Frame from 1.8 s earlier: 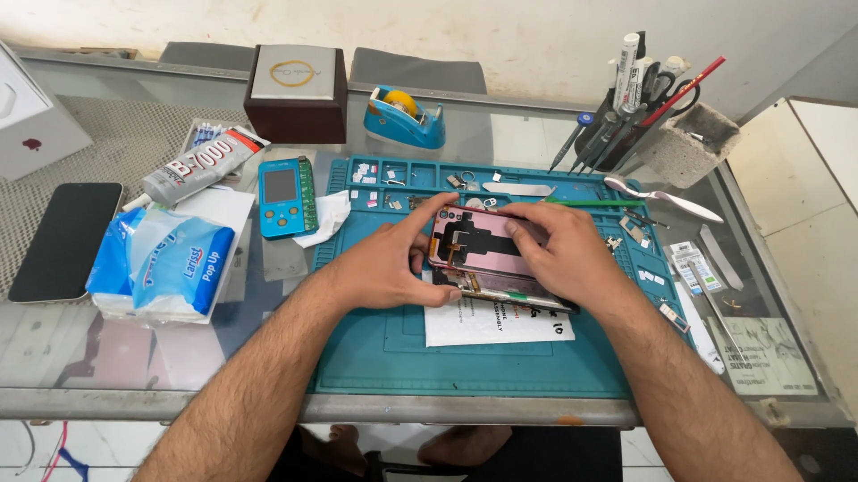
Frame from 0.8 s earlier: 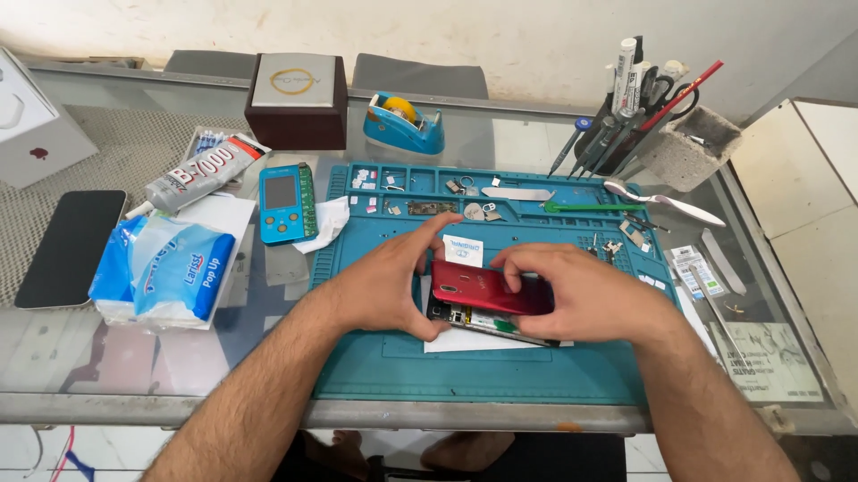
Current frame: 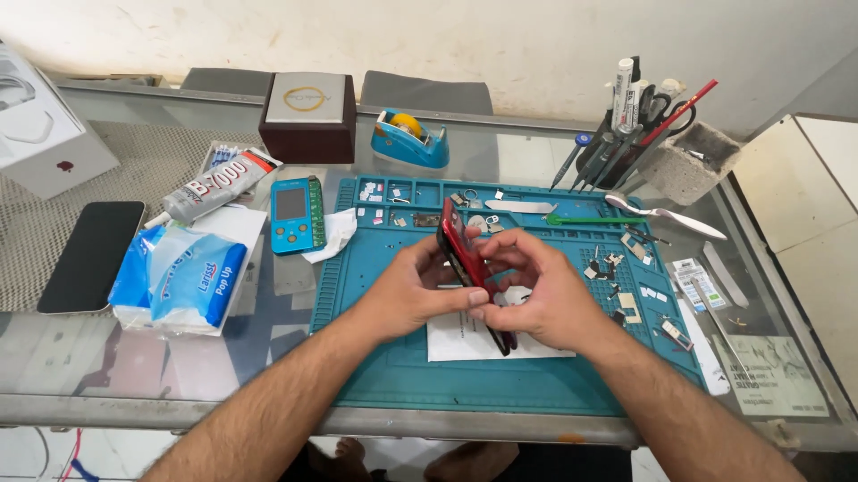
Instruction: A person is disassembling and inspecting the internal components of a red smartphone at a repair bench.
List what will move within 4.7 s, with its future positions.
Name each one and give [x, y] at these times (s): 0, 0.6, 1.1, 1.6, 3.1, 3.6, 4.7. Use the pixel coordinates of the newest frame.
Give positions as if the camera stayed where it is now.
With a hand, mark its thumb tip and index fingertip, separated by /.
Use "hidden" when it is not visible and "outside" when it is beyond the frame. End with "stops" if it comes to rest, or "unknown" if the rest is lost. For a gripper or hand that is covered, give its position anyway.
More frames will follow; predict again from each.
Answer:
red phone back cover: [475, 273] [484, 262] [487, 250] [493, 256] [490, 254] [494, 250] [484, 245]
black phone body with screen: [468, 280] [463, 277] [454, 273] [459, 286] [445, 288] [447, 286] [471, 275]
left hand: [481, 301]/[476, 230] [480, 272]/[459, 228] [464, 257]/[451, 224] [463, 263]/[449, 227] [448, 264]/[447, 227] [450, 260]/[446, 223] [487, 283]/[450, 229]
right hand: [473, 319]/[482, 256] [498, 279]/[470, 241] [533, 239]/[479, 240] [524, 236]/[481, 238] [518, 233]/[468, 241] [523, 232]/[478, 231] [511, 241]/[511, 276]

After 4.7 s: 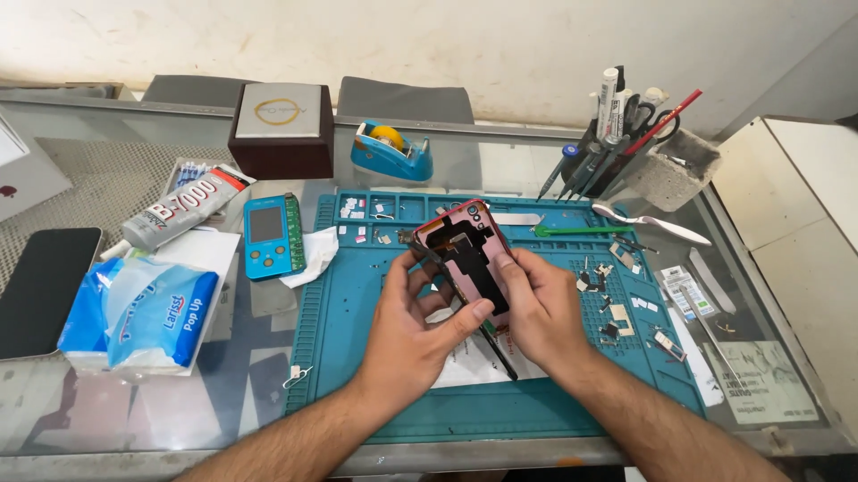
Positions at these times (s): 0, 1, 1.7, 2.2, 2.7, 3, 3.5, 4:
left hand: [483, 307]/[441, 248] [487, 311]/[445, 252] [498, 324]/[456, 255] [487, 298]/[432, 226] [494, 324]/[440, 215] [493, 327]/[439, 215] [490, 327]/[438, 216] [484, 325]/[440, 210]
right hand: [504, 257]/[505, 294] [504, 254]/[515, 296] [516, 248]/[520, 244] [513, 260]/[509, 238] [498, 272]/[503, 249] [488, 288]/[492, 269] [481, 317]/[474, 271] [475, 314]/[468, 267]

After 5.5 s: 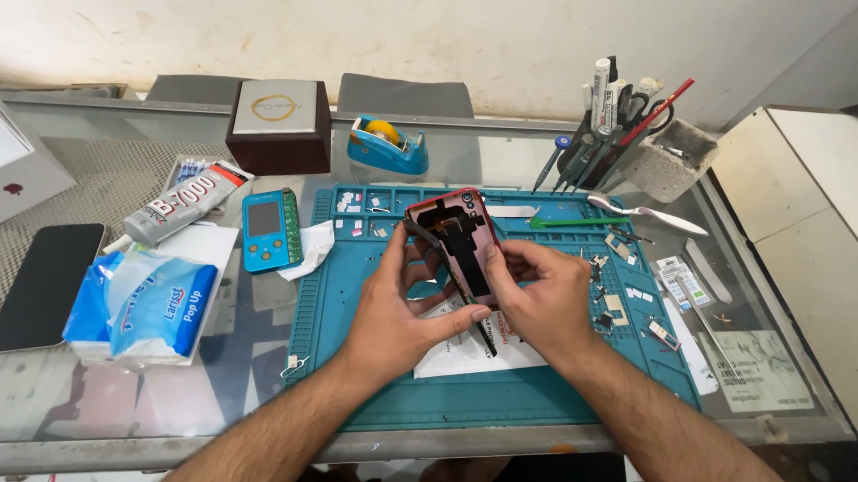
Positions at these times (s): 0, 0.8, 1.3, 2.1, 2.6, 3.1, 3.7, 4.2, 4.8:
red phone back cover: [466, 249] [475, 258] [464, 258] [462, 269] [463, 274] [463, 275] [456, 274] [461, 292] [462, 299]
black phone body with screen: [452, 281] [459, 282] [446, 280] [446, 280] [448, 283] [448, 284] [444, 281] [438, 297] [435, 301]
left hand: [489, 315]/[414, 215] [499, 323]/[425, 215] [472, 305]/[416, 204] [468, 308]/[433, 201] [471, 321]/[432, 200] [473, 327]/[437, 204] [465, 317]/[436, 200] [443, 319]/[460, 237] [434, 323]/[461, 255]
right hand: [494, 246]/[489, 252] [501, 241]/[499, 237] [482, 293]/[455, 247] [472, 311]/[457, 247] [470, 313]/[456, 244] [469, 323]/[457, 252] [475, 333]/[460, 269] [464, 328]/[464, 270] [461, 339]/[468, 278]

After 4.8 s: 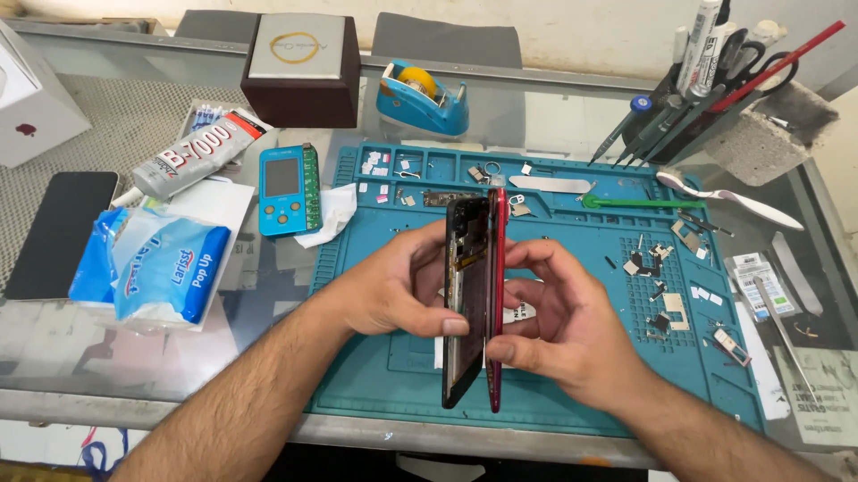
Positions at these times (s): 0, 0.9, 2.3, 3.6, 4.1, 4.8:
red phone back cover: [497, 297] [491, 297] [487, 268] stops
black phone body with screen: [465, 297] [467, 297] [476, 272] stops
left hand: [462, 327]/[500, 243] [472, 331]/[507, 221] [479, 301]/[467, 173] [482, 306]/[466, 168] [482, 303]/[465, 168] [496, 303]/[458, 171]
right hand: [493, 346]/[506, 270] [488, 346]/[501, 270] [495, 316]/[490, 227] [492, 323]/[486, 233] [491, 320]/[484, 234] [482, 321]/[482, 232]

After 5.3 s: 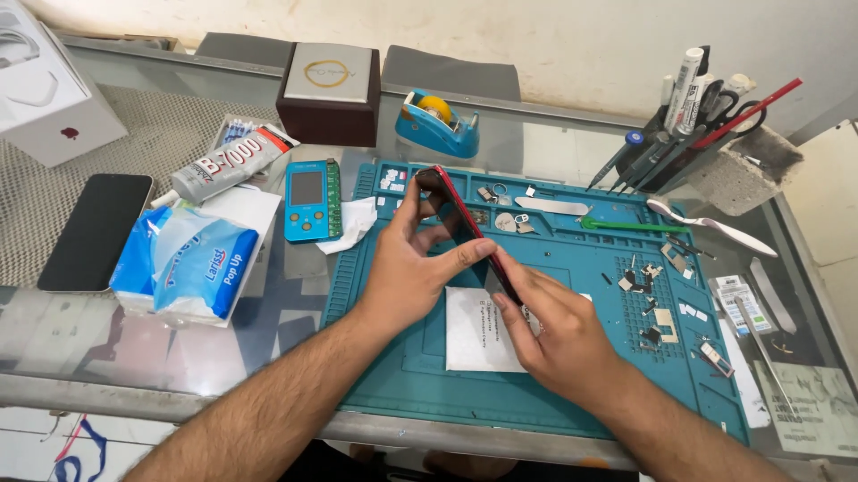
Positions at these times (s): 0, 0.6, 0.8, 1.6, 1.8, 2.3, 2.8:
red phone back cover: [483, 244] [479, 242] [474, 237] [475, 239] [481, 232] [537, 228] [534, 227]
black phone body with screen: [476, 246] [472, 245] [469, 240] [469, 242] [473, 233] [532, 238] [529, 237]
left hand: [485, 241]/[454, 181] [478, 235]/[447, 187] [471, 227]/[446, 192] [482, 237]/[437, 183] [515, 252]/[414, 179] [570, 285]/[500, 170] [567, 288]/[500, 169]
right hand: [496, 303]/[497, 251] [495, 295]/[505, 253] [503, 292]/[507, 256] [505, 290]/[507, 259] [520, 291]/[519, 255] [559, 215]/[555, 197] [554, 213]/[549, 196]

